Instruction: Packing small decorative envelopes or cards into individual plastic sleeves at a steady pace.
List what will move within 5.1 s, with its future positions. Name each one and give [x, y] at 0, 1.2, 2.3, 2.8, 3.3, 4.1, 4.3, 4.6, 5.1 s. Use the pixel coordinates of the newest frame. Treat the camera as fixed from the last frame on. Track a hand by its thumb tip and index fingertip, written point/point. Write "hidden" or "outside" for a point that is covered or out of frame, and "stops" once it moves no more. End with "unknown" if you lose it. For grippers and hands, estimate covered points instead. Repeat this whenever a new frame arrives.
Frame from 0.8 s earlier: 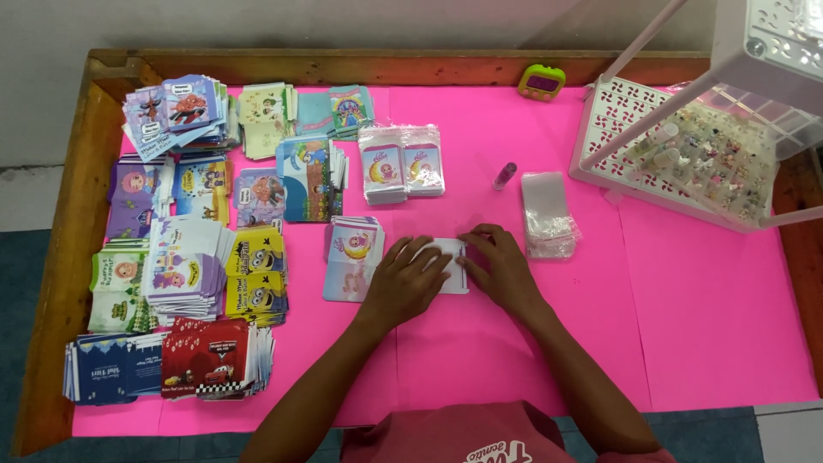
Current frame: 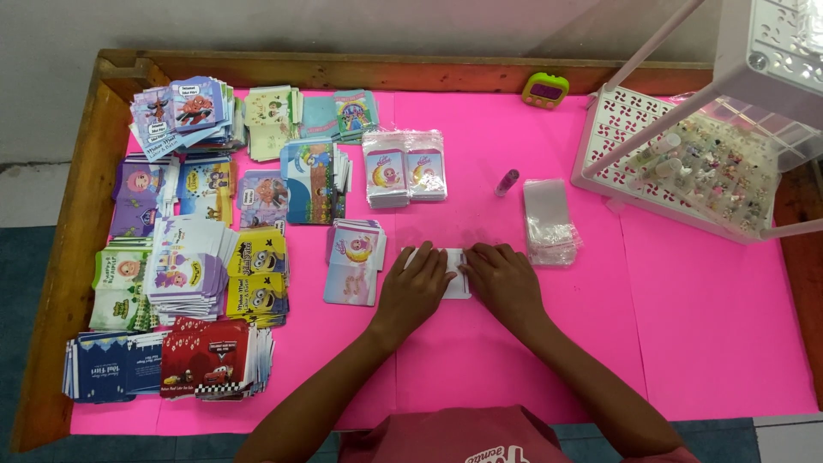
small pastel paper envelope with white inside: [441, 273] [436, 272] [435, 271] [424, 250] [475, 233] [471, 236] [467, 235] [460, 228] [449, 234]
left hand: [454, 273]/[445, 255] [455, 273]/[446, 253] [457, 276]/[445, 254] [453, 277]/[455, 258] [447, 262]/[445, 258] [437, 262]/[433, 267] [432, 261]/[430, 266] [429, 259]/[425, 265] [435, 263]/[430, 267]
right hand: [467, 266]/[467, 254] [472, 250]/[482, 256] [472, 252]/[474, 244] [459, 263]/[460, 251] [449, 256]/[455, 256] [454, 264]/[451, 271] [462, 259]/[459, 268] [472, 249]/[462, 255] [473, 247]/[469, 232]

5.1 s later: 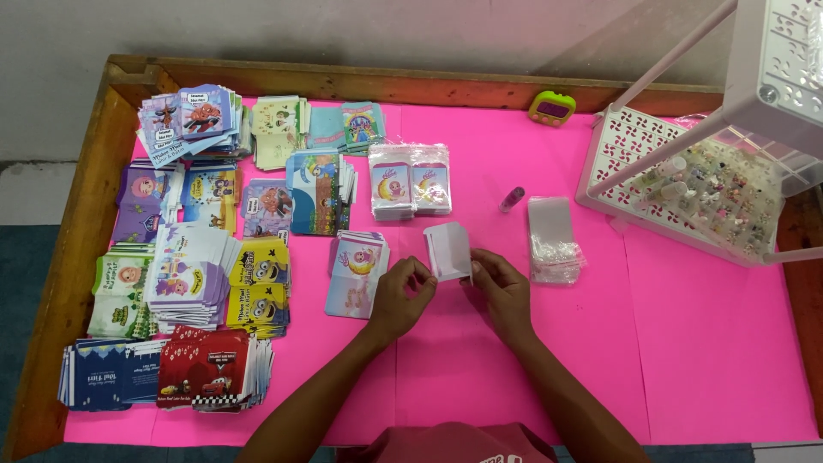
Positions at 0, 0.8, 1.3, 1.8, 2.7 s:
small pastel paper envelope with white inside: [449, 251] [455, 261] [455, 260] [462, 270] [444, 311]
left hand: [434, 280]/[429, 283] [443, 285]/[439, 288] [440, 280]/[436, 287] [446, 291]/[443, 292] [440, 284]/[438, 284]
right hand: [472, 265]/[469, 250] [467, 266]/[472, 252] [470, 267]/[475, 251] [475, 261]/[472, 259] [452, 295]/[451, 299]

